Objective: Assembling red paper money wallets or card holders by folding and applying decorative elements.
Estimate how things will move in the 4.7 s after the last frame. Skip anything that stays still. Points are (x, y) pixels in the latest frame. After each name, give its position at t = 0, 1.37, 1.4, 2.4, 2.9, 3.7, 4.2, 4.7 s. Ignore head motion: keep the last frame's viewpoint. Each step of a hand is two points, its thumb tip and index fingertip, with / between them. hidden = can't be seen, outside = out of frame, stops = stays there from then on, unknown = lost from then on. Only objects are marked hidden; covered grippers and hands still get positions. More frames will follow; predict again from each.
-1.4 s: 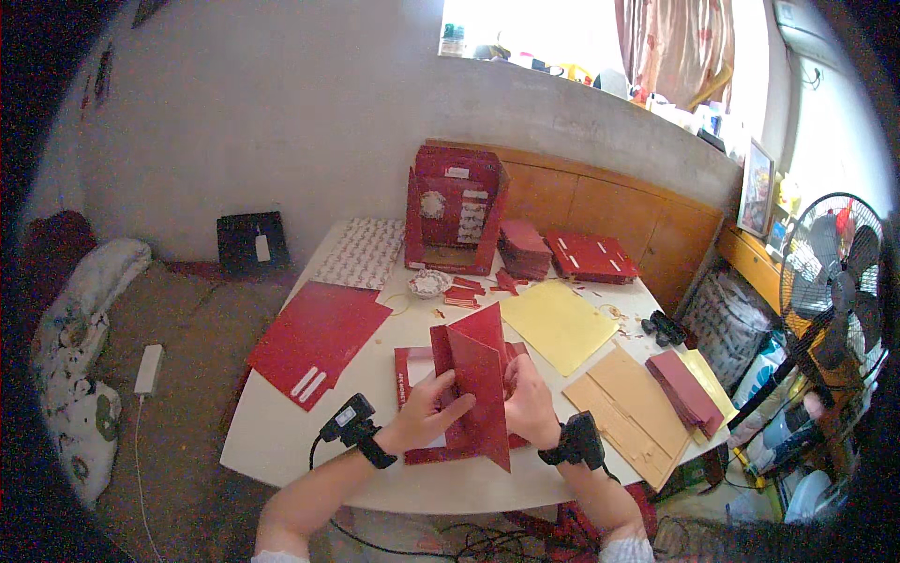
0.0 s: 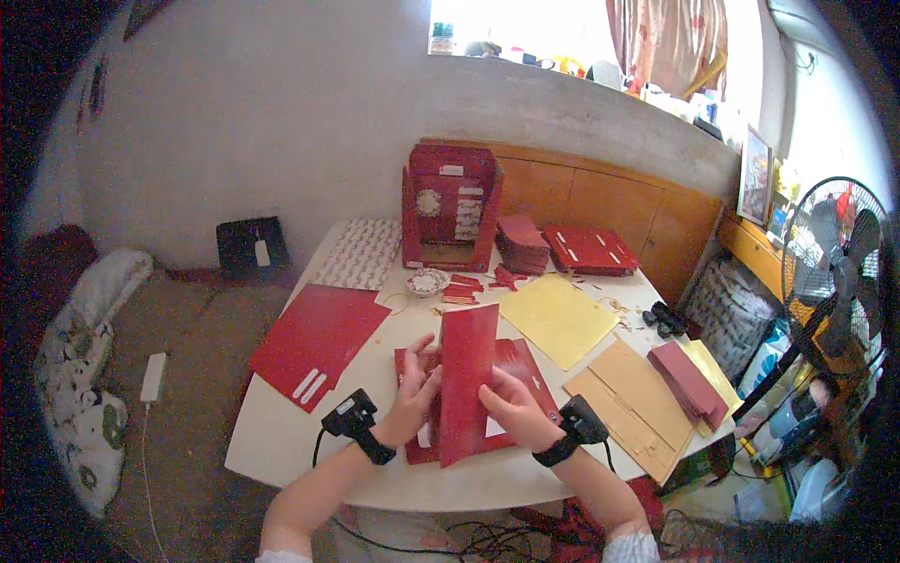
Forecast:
folded red card wallet: (465, 383) (448, 369) (446, 369) (452, 374) (456, 376) (453, 372) stops
dark red paper insert: (688, 383) (688, 383) (688, 383) (688, 383) (661, 358) (678, 336) (609, 327) (589, 328)
left hand: (439, 370)/(434, 338) (433, 360)/(439, 349) (431, 359)/(438, 349) (437, 361)/(446, 352) (443, 362)/(454, 353) (440, 360)/(451, 351) (435, 360)/(446, 344) (433, 359)/(444, 344)
right hand: (478, 389)/(464, 369) (528, 353)/(528, 354) (545, 344)/(547, 344) (663, 369)/(675, 369) (676, 363)/(680, 364) (702, 336)/(705, 338) (668, 307)/(672, 305) (645, 325)/(654, 326)

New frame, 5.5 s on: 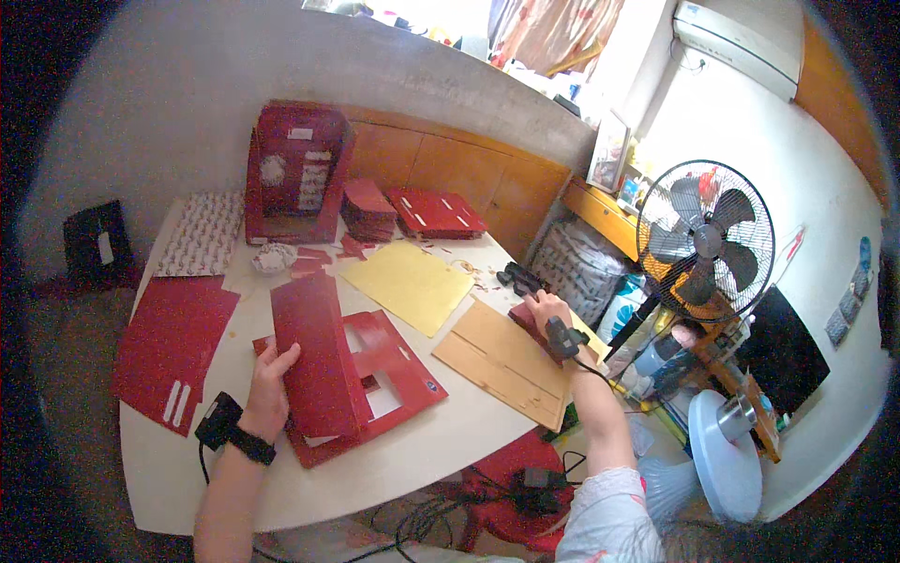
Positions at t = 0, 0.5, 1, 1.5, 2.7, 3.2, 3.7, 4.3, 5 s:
folded red card wallet: (318, 355) (317, 353) (328, 351) (321, 363) (368, 371) (464, 344) (392, 378) (376, 391) (371, 389)
dark red paper insert: (529, 318) (527, 310) (548, 299) (484, 290) hidden hidden hidden hidden hidden
red cardboard packaging with windows: (374, 380) (374, 380) (374, 380) (374, 380) (374, 380) (334, 365) (321, 342) stops
left hand: (295, 348)/(303, 330) (295, 346)/(303, 327) (306, 344)/(315, 326) (288, 346)/(305, 333) (362, 382)/(343, 351) (365, 429)/(367, 394) (375, 409)/(358, 355) (369, 407)/(312, 346) (366, 402)/(322, 346)
right hand: (534, 305)/(526, 291) (526, 318)/(530, 314) (561, 305)/(563, 307) (516, 257)/(520, 257) (379, 392)/(389, 336) (467, 363)/(471, 338) (396, 407)/(397, 359) (391, 403)/(423, 328) (390, 371)/(400, 331)

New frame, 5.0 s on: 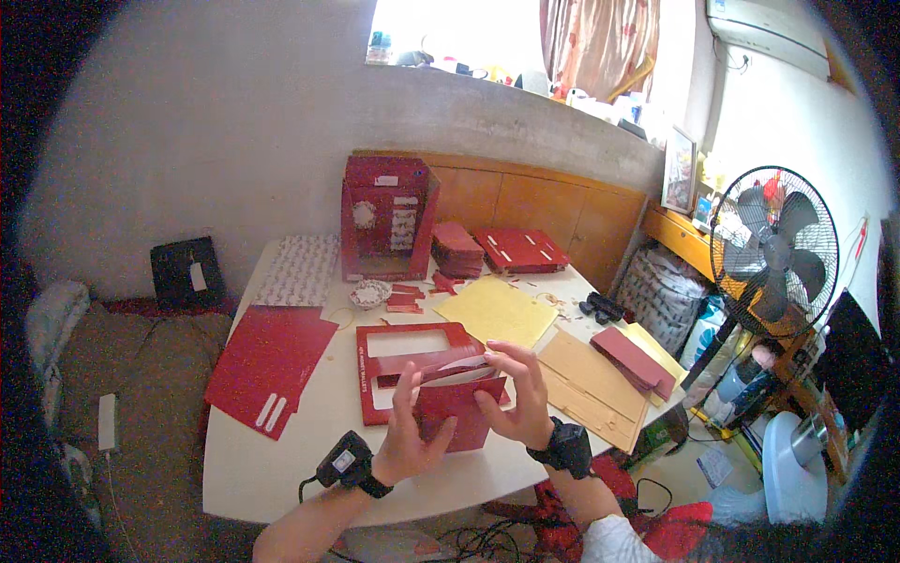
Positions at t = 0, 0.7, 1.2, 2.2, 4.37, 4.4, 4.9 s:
folded red card wallet: (457, 405) (457, 401) (458, 408) (443, 409) (439, 427) stops
left hand: (451, 418)/(416, 367) (451, 422)/(417, 377) (456, 424)/(455, 403) (449, 414)/(438, 393) (437, 405)/(436, 395) (438, 405)/(436, 395) (431, 400)/(430, 390)
right hand: (475, 391)/(485, 355) (468, 389)/(481, 348) (473, 395)/(476, 370) (455, 420)/(459, 382) (537, 359)/(543, 356) stops

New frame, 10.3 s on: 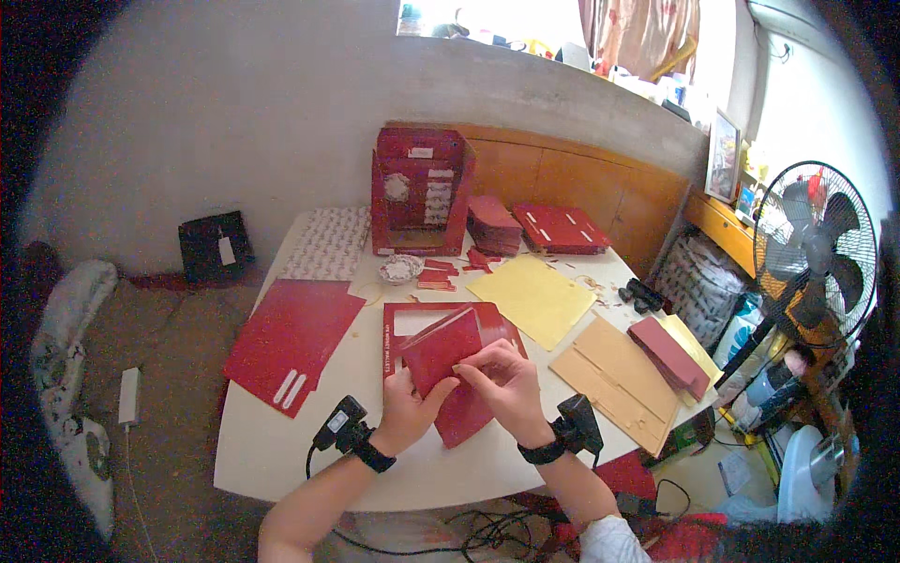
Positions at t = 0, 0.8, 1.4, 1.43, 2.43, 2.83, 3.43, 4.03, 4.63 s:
folded red card wallet: (450, 377) (450, 374) (452, 378) (453, 381) (482, 371) (446, 366) (466, 414) (465, 411) (462, 408)
small tan square sticker: (456, 369) (450, 365) (448, 371) (449, 371) (479, 349) hidden hidden hidden hidden
left hand: (453, 378)/(447, 360) (454, 378)/(445, 360) (457, 385)/(448, 363) (456, 383)/(447, 361) (430, 366)/(433, 342) (450, 381)/(453, 363) (464, 391)/(466, 384) (460, 389)/(462, 379) (457, 385)/(459, 376)
right hand: (462, 368)/(465, 364) (456, 366)/(458, 361) (456, 368)/(480, 364) (456, 369)/(483, 362) (490, 383)/(500, 362) (451, 417)/(457, 389) (586, 351)/(577, 343) stops

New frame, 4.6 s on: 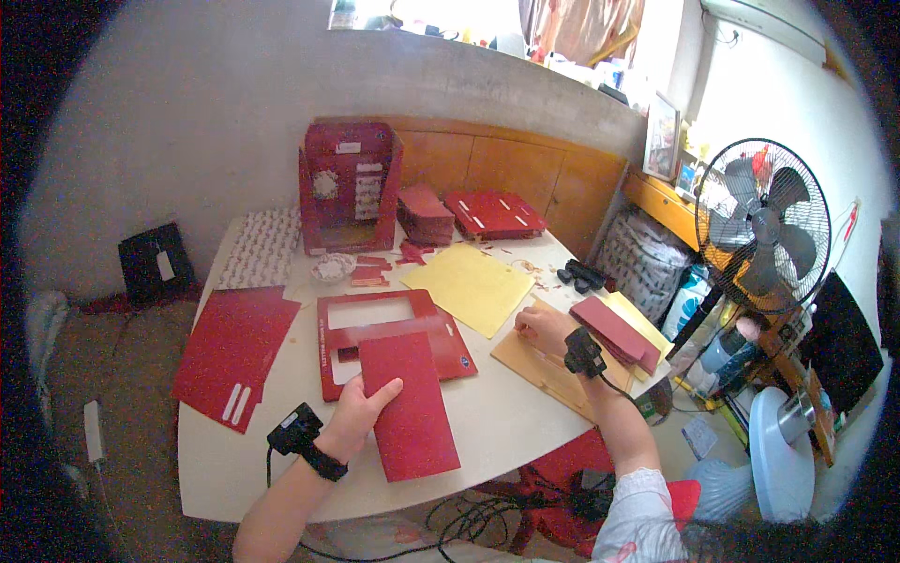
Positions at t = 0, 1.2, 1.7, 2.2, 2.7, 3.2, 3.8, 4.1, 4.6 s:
folded red card wallet: (408, 404) (400, 376) (400, 375) (398, 375) (386, 392) (403, 390) stops
small tan square sticker: (517, 328) (400, 370) (396, 373) (393, 378) (401, 375) (399, 361) stops
left hand: (399, 382)/(401, 372) (398, 378)/(388, 352) (400, 381)/(387, 355) (396, 385)/(390, 367) (378, 364)/(372, 348) (400, 380)/(391, 355) stops
right hand: (526, 330)/(524, 327) (407, 370)/(414, 366) (402, 373)/(408, 367) (402, 374)/(432, 374) (404, 373)/(422, 362) (415, 372)/(408, 359) stops

